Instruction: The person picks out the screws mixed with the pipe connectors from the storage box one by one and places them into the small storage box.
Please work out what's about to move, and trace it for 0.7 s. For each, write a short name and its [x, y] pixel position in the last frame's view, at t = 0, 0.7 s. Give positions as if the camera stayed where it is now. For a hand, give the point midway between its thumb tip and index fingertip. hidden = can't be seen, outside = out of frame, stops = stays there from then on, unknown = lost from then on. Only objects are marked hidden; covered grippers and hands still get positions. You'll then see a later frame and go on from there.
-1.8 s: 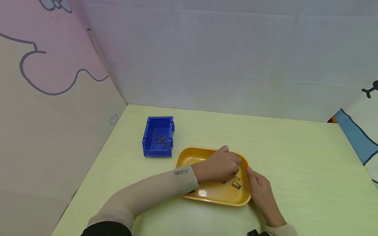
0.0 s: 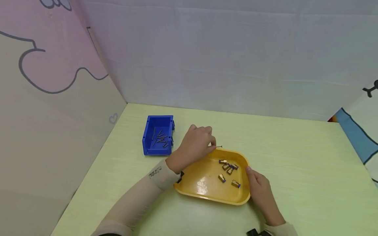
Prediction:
thin metal screw: [217, 147] [194, 128]
left hand: [214, 147] [191, 130]

